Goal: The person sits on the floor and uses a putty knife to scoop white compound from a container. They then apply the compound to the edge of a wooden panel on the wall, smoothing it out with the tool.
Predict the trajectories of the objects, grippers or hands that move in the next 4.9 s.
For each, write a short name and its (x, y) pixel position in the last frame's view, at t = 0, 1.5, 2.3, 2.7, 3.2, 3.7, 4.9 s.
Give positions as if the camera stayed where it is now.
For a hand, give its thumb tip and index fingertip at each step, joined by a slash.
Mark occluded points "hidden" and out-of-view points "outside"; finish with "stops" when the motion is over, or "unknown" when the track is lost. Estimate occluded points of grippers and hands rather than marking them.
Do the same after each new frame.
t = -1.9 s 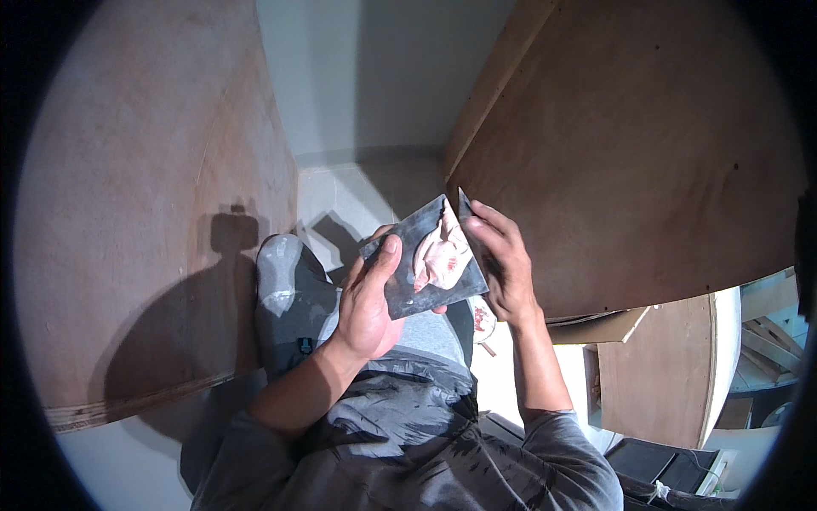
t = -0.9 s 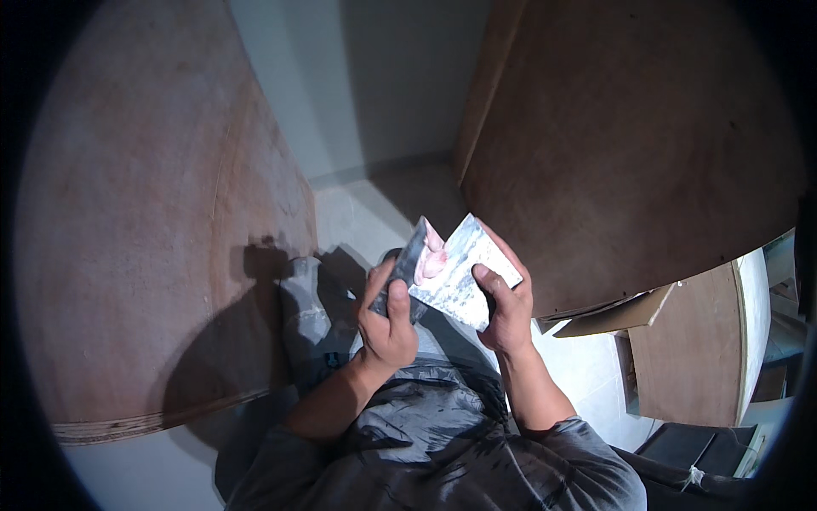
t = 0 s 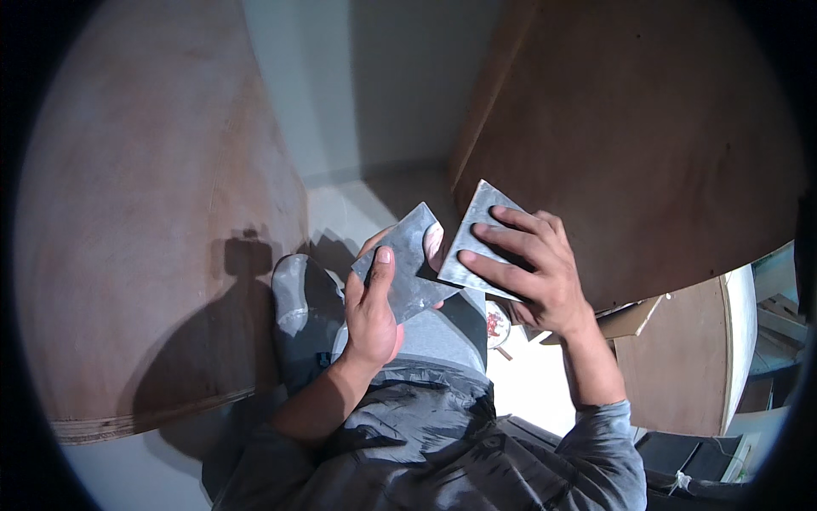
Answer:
flat metal putty scraper: (408, 264) (411, 268) (389, 238) (404, 253) (410, 262) (406, 259) (410, 253)
flat metal putty scraper: (489, 243) (471, 248) (493, 262) (464, 268) (464, 279) (483, 232) (471, 248)
left hand: (383, 248)/(410, 229) (403, 249)/(424, 234) (351, 233)/(376, 210) (393, 267)/(400, 230) (379, 245)/(412, 228) (378, 241)/(406, 220) (396, 238)/(419, 221)
right hand: (493, 284)/(470, 259) (493, 288)/(457, 265) (517, 262)/(509, 235) (477, 264)/(470, 227) (468, 309)/(448, 303) (491, 271)/(459, 250) (489, 289)/(458, 267)

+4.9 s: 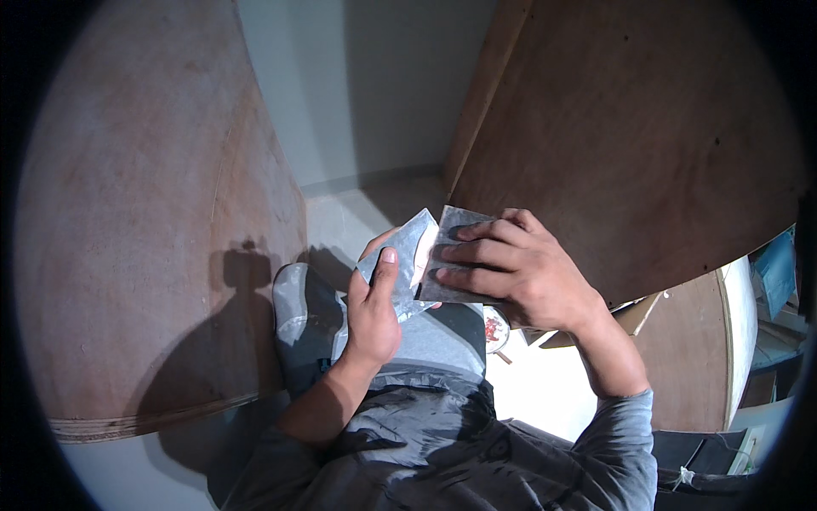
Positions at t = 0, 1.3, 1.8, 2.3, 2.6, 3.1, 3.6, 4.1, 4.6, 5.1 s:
flat metal putty scraper: (403, 262) (441, 308) (394, 239) (430, 269) (431, 273) (445, 265) (391, 250) (355, 242) (366, 181) (394, 99)
flat metal putty scraper: (462, 255) (493, 250) (484, 269) (483, 266) (539, 247) (499, 235) (465, 256) (472, 263) (429, 247) (419, 199)
left hand: (390, 248)/(412, 230) (422, 271)/(448, 279) (354, 242)/(375, 216) (422, 290)/(420, 251) (398, 267)/(420, 243) (401, 244)/(439, 230) (349, 245)/(377, 225) (338, 227)/(369, 207) (362, 168)/(378, 161) (395, 71)/(411, 77)
right hand: (481, 293)/(450, 273) (511, 230)/(486, 235) (498, 275)/(495, 236) (489, 266)/(491, 224) (549, 271)/(563, 226) (509, 264)/(504, 231) (466, 277)/(470, 234) (485, 264)/(476, 237) (434, 252)/(436, 228) (423, 201)/(425, 180)

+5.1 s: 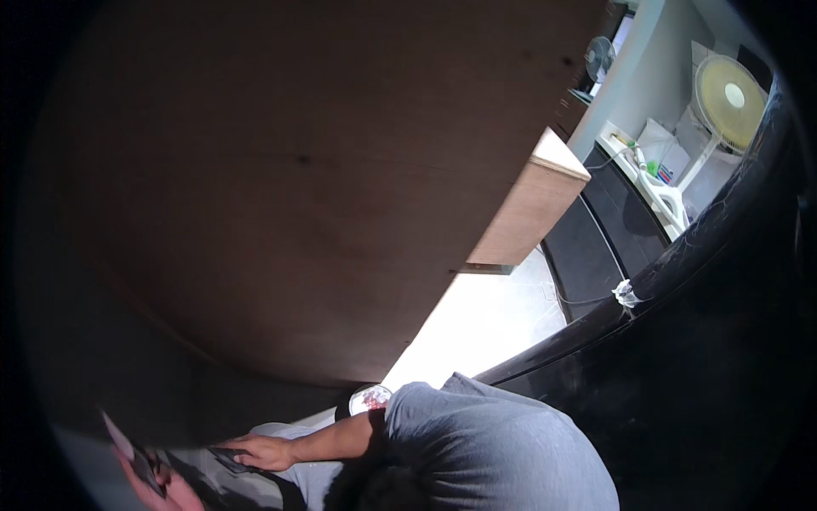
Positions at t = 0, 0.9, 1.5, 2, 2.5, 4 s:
flat metal putty scraper: (134, 456) outside outside outside outside outside
flat metal putty scraper: (231, 459) (243, 460) (247, 461) (255, 446) (235, 470) outside
left hand: (108, 447)/(109, 417) outside outside outside outside outside
right hand: (235, 458)/(212, 441) (247, 460)/(225, 444) (246, 461)/(226, 447) (255, 435)/(249, 430) (243, 474)/(217, 455) outside/(163, 508)

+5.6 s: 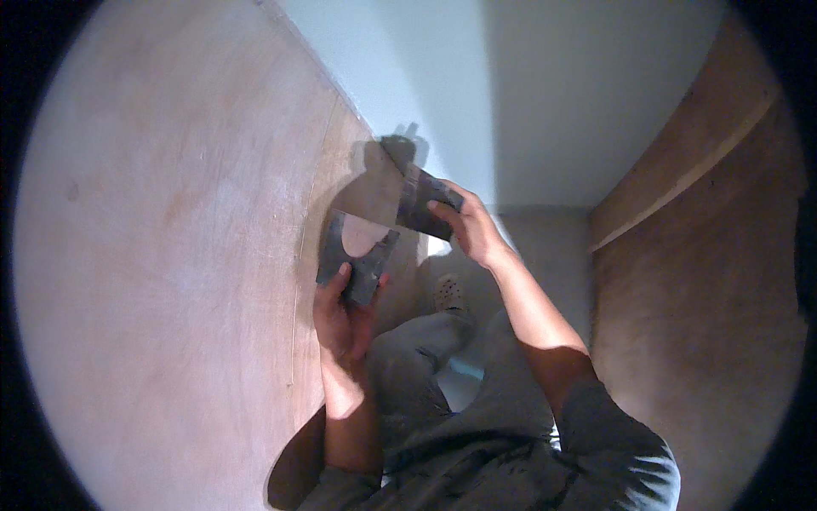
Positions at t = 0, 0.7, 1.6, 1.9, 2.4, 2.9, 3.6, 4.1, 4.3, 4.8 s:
flat metal putty scraper: (356, 255) (381, 279) (401, 321) (403, 318) (401, 318) (380, 304) (404, 267) (391, 282) (383, 298) (406, 297)
flat metal putty scraper: (428, 203) (433, 292) (389, 148) (385, 145) (376, 154) (384, 167) (465, 240) (454, 282) (454, 240) (393, 125)
left hand: (338, 266)/(343, 244) (383, 307)/(375, 270) (400, 333)/(395, 311) (403, 329)/(397, 306) (403, 328)/(399, 319) (390, 319)/(387, 317) (390, 313)/(392, 280) (390, 306)/(394, 284) (386, 318)/(383, 297) (398, 318)/(403, 285)
right hand: (426, 204)/(418, 185) (455, 276)/(434, 282) (399, 170)/(390, 141) (393, 163)/(385, 132) (384, 175)/(380, 138) (384, 185)/(380, 157) (462, 254)/(435, 219) (478, 271)/(454, 271) (470, 254)/(460, 235) (402, 142)/(397, 117)

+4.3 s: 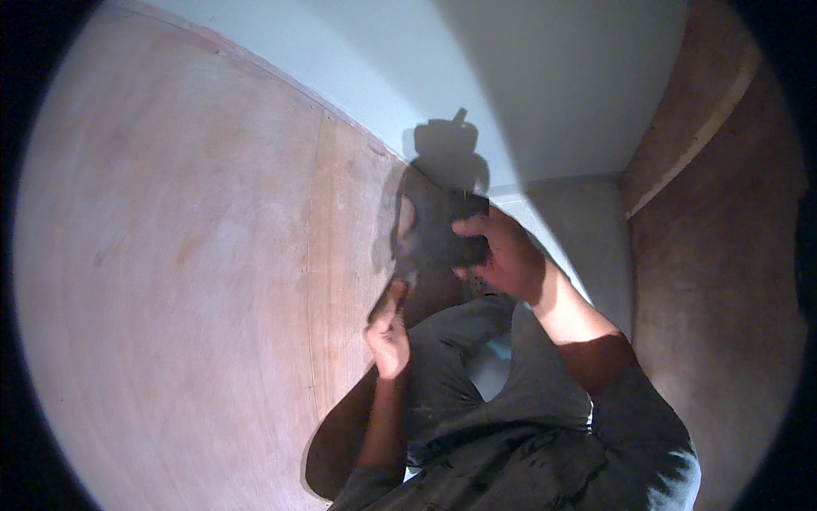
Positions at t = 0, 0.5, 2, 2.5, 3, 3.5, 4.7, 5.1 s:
flat metal putty scraper: (393, 287) (418, 285) (455, 272) (458, 261) (446, 273) (453, 274) (429, 297) (432, 296)
flat metal putty scraper: (443, 231) (389, 122) (465, 134) (444, 86) (544, 248) (542, 283) (434, 163) (431, 164)
left hand: (397, 306)/(394, 287) (411, 306)/(414, 274) (445, 292)/(450, 264) (450, 286)/(448, 267) (430, 310)/(443, 285) (456, 313)/(460, 286) (422, 316)/(418, 302) (425, 316)/(420, 299)
right hand: (458, 244)/(450, 226) (400, 137)/(392, 114) (461, 128)/(463, 133) (443, 78)/(447, 85) (537, 282)/(585, 194) (559, 305)/(541, 258) (439, 183)/(438, 158) (436, 182)/(436, 154)

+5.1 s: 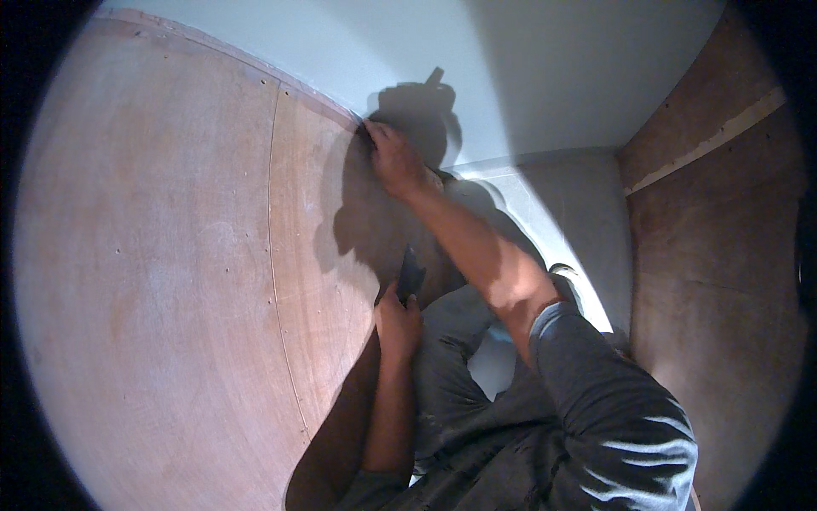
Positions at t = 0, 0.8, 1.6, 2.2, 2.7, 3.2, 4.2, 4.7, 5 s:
flat metal putty scraper: (411, 273) (402, 272) (400, 277) (429, 440) outside (480, 478) outside (396, 475) (377, 474)
flat metal putty scraper: (366, 133) (370, 166) (450, 179) outside (469, 503) (563, 414) (475, 506) (539, 501) (491, 474)
left hand: (411, 297)/(400, 281) (403, 295)/(386, 278) (407, 300)/(393, 275) (378, 435)/(409, 435) outside (443, 473)/(488, 469) outside (375, 492)/(367, 444) (365, 489)/(360, 453)
right hand: (378, 150)/(369, 121) (387, 181)/(375, 152) (452, 197)/(446, 180) outside (507, 471)/outside (602, 421)/(537, 387) outside/(494, 479) outside/(608, 462) (477, 481)/(453, 452)

